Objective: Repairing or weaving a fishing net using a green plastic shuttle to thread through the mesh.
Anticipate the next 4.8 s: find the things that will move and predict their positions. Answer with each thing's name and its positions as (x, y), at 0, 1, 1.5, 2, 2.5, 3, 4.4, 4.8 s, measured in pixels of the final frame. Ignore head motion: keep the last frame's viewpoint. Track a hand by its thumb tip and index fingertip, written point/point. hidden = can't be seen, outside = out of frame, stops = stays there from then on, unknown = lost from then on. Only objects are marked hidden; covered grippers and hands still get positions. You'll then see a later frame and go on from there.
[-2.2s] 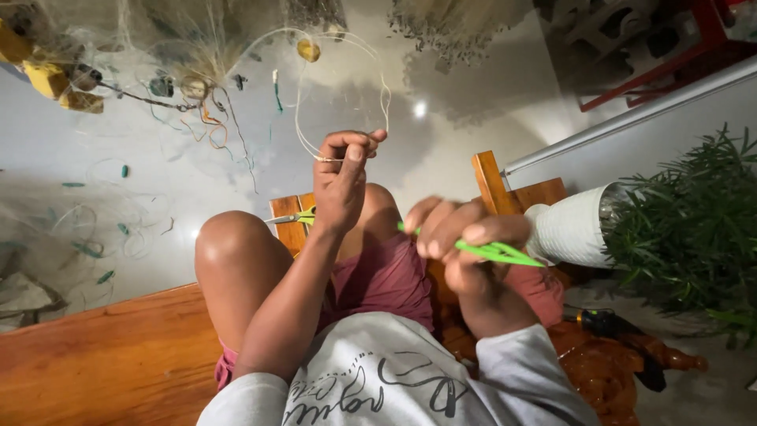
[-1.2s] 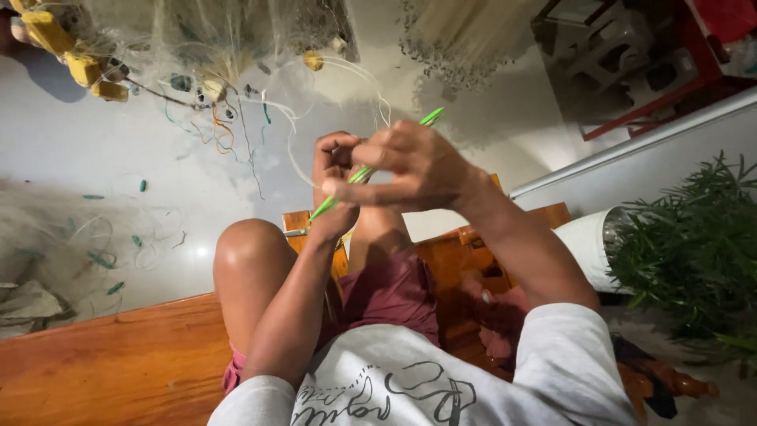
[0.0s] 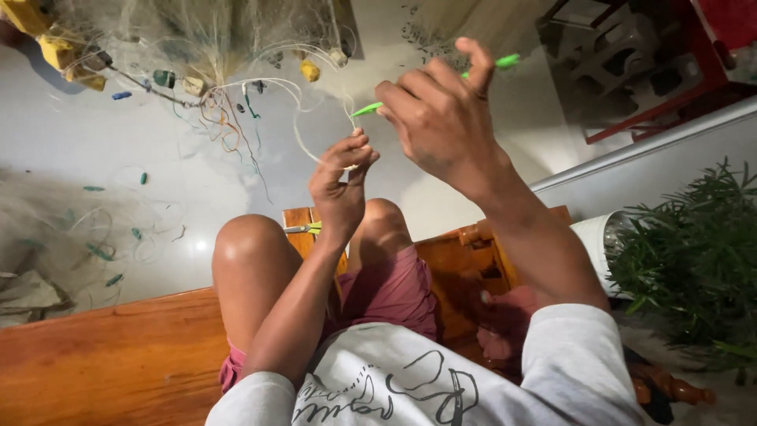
green plastic netting shuttle: (435, 86) (442, 203) (480, 199) (497, 179) (453, 152) (419, 146) (384, 228) (373, 259)
fishing net with white cord and floats: (290, 80) (290, 80) (297, 76) (302, 78) (299, 75) (303, 70) (309, 60) (307, 57)
left hand: (372, 159)/(370, 155) (424, 149)/(411, 142) (448, 144)/(431, 136) (447, 155)/(430, 140) (384, 171)/(386, 156) (348, 164)/(375, 163) (355, 158)/(363, 146) (344, 166)/(356, 156)
right hand: (381, 100)/(386, 100) (426, 232)/(436, 231) (479, 201)/(478, 180) (488, 190)/(484, 161) (413, 152)/(417, 148) (392, 155)/(388, 146) (365, 227)/(352, 206) (364, 255)/(341, 237)

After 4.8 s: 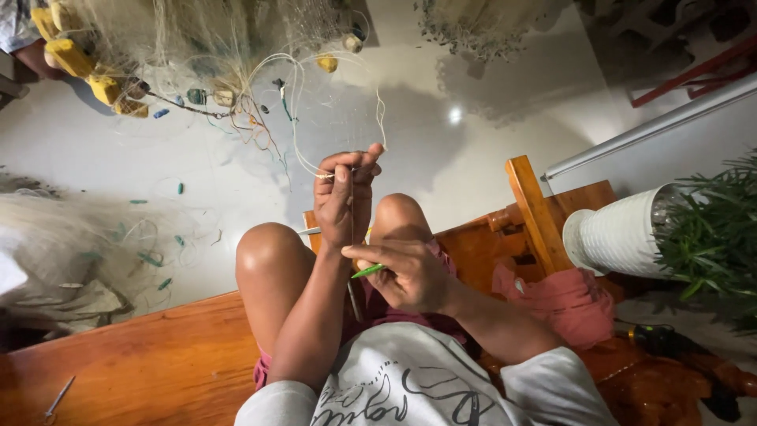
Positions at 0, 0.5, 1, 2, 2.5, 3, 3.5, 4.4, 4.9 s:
green plastic netting shuttle: (373, 270) (409, 268) (386, 158) (555, 147) (400, 262) (388, 137) (311, 226) (499, 326) (424, 93)
fishing net with white cord and floats: (293, 65) (277, 71) (229, 100) (225, 77) (230, 92) (240, 93) (234, 96) (237, 79) (260, 84)
left hand: (343, 172)/(354, 160) (328, 182)/(333, 186) (278, 180)/(299, 192) (277, 138)/(307, 155) (331, 178)/(325, 169) (342, 183)/(342, 173) (338, 184)/(340, 172) (266, 145)/(268, 142) (351, 130)/(344, 133)
right hand: (364, 265)/(339, 250) (371, 260)/(354, 256) (361, 179)/(348, 158) (521, 163)/(493, 155) (393, 260)/(379, 258) (355, 163)/(348, 134) (302, 234)/(291, 227) (552, 367)/(519, 354) (387, 108)/(380, 89)

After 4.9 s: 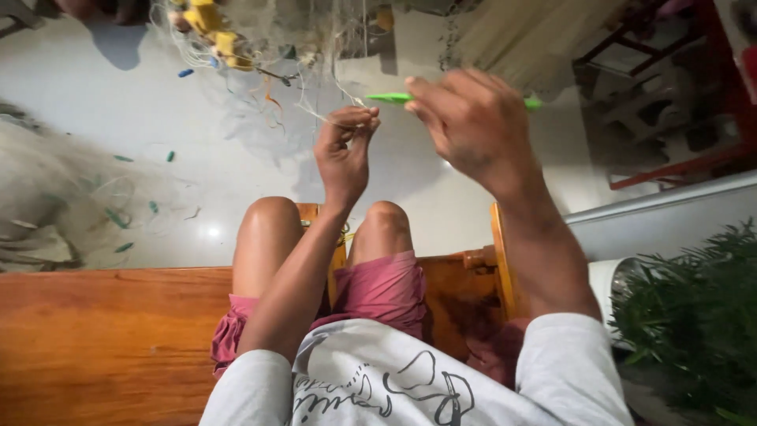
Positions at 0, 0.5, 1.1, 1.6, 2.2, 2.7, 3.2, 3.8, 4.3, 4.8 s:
green plastic netting shuttle: (450, 101) (418, 94) (300, 336) (457, 303) (395, 145) (385, 194) (357, 198) (328, 278) (341, 288) (373, 285)
fishing net with white cord and floats: (302, 57) (287, 61) (270, 60) (269, 54) (278, 60) (303, 56) (281, 64) (281, 78) (283, 78) (292, 70)
left hand: (372, 121)/(365, 122) (377, 143)/(370, 145) (359, 147)/(340, 152) (313, 133)/(323, 140) (305, 146)/(305, 141) (326, 149)/(320, 144) (330, 145)/(323, 146) (323, 165)/(319, 168) (306, 182)/(301, 183) (320, 189)/(315, 176)
right hand: (413, 106)/(412, 87) (382, 113)/(381, 104) (281, 361)/(272, 364) (480, 338)/(476, 351) (377, 142)/(367, 133) (370, 189)/(369, 174) (346, 207)/(330, 188) (329, 271)/(312, 258) (335, 284)/(317, 276) (348, 284)/(331, 278)

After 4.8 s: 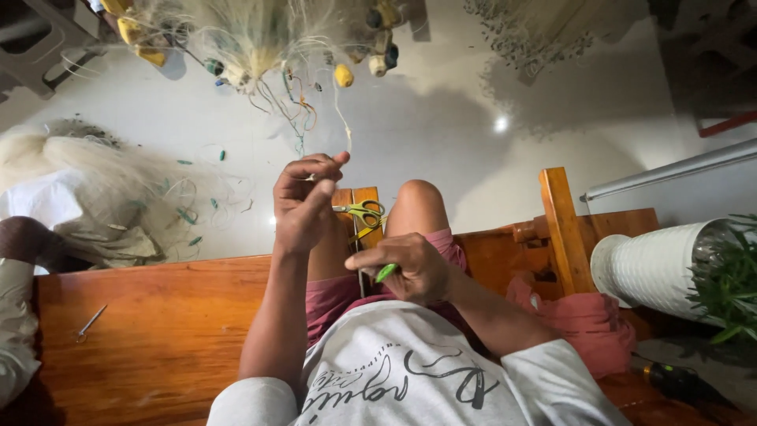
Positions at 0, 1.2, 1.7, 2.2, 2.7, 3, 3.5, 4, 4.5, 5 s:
green plastic netting shuttle: (387, 272) (324, 117) (451, 167) (413, 185) (367, 133) (328, 193) (431, 345) (405, 130) (399, 80) (393, 76)
fishing net with white cord and floats: (284, 62) (244, 54) (262, 69) (275, 77) (281, 73) (295, 67) (282, 65) (268, 67) (264, 67) (258, 65)
left hand: (329, 179)/(321, 167) (333, 120)/(343, 124) (341, 136)/(340, 130) (353, 157)/(341, 140) (354, 162)/(338, 151) (348, 148)/(336, 141) (330, 141)/(321, 142) (343, 140)/(331, 146) (356, 145)/(349, 154) (350, 149)/(340, 158)
right hand: (361, 273)/(343, 268) (327, 122)/(316, 106) (439, 192)/(450, 166) (412, 204)/(404, 177) (350, 167)/(340, 119) (325, 187)/(313, 187) (432, 355)/(407, 351) (436, 139)/(417, 126) (349, 107)/(369, 89) (341, 108)/(363, 89)

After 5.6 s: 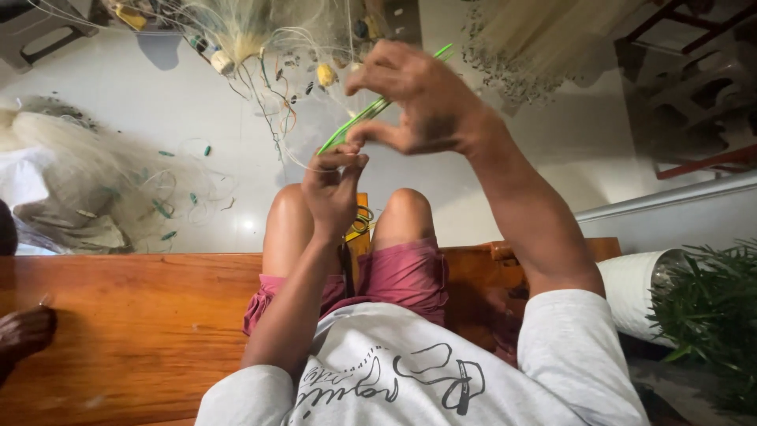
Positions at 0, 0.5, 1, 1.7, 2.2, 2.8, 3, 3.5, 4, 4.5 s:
green plastic netting shuttle: (381, 103) (311, 336) (389, 165) (404, 141) (331, 288) (359, 349) (397, 352) (463, 304) (433, 145) (412, 112)
fishing net with white cord and floats: (270, 53) (284, 50) (267, 57) (275, 58) (306, 69) (338, 75) (340, 70) (328, 66) (309, 62) (280, 46)
left hand: (360, 159)/(351, 162) (348, 155)/(328, 148) (304, 142)/(314, 146) (314, 145)/(317, 144) (350, 164)/(341, 156) (366, 174)/(357, 173) (365, 175)/(355, 168) (350, 161)/(334, 154) (306, 141)/(313, 145) (316, 112)/(328, 117)
right hand: (348, 139)/(350, 100) (299, 370)/(286, 374) (400, 176)/(390, 159) (380, 140)/(368, 132) (318, 286)/(315, 280) (358, 346)/(337, 348) (405, 345)/(372, 346) (461, 350)/(469, 362) (402, 151)/(393, 136) (372, 115)/(370, 102)

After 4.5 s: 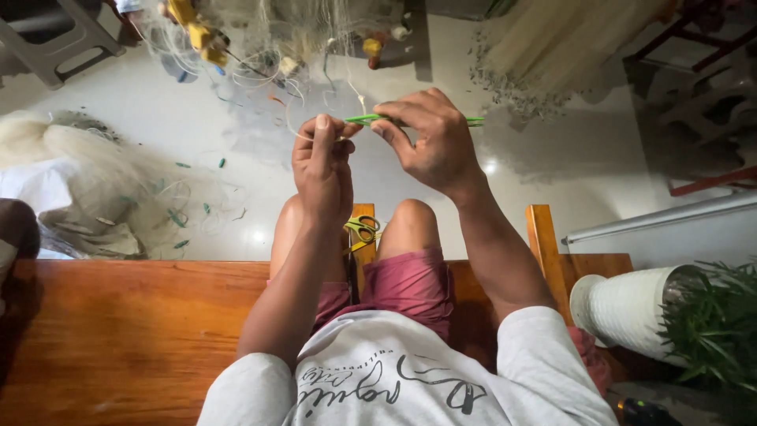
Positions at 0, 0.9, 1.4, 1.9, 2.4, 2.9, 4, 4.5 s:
green plastic netting shuttle: (412, 120) (492, 271) (424, 162) (408, 130) (351, 162) (326, 300) (433, 87) (367, 95)
fishing net with white cord and floats: (290, 59) (292, 73) (289, 86) (310, 88) (328, 73) (305, 69) (300, 75) (273, 73)
left hand: (321, 120)/(334, 124) (363, 134)/(361, 130) (371, 157)/(364, 135) (362, 170)/(359, 144) (337, 154)/(349, 133) (353, 135)/(341, 115) (365, 143)/(376, 145) (361, 141)/(345, 144)
right hand: (374, 122)/(372, 110) (472, 294)/(509, 273) (403, 176)/(392, 174) (368, 156)/(367, 151) (331, 178)/(316, 175) (321, 314)/(303, 320) (378, 98)/(399, 94) (333, 117)/(329, 99)

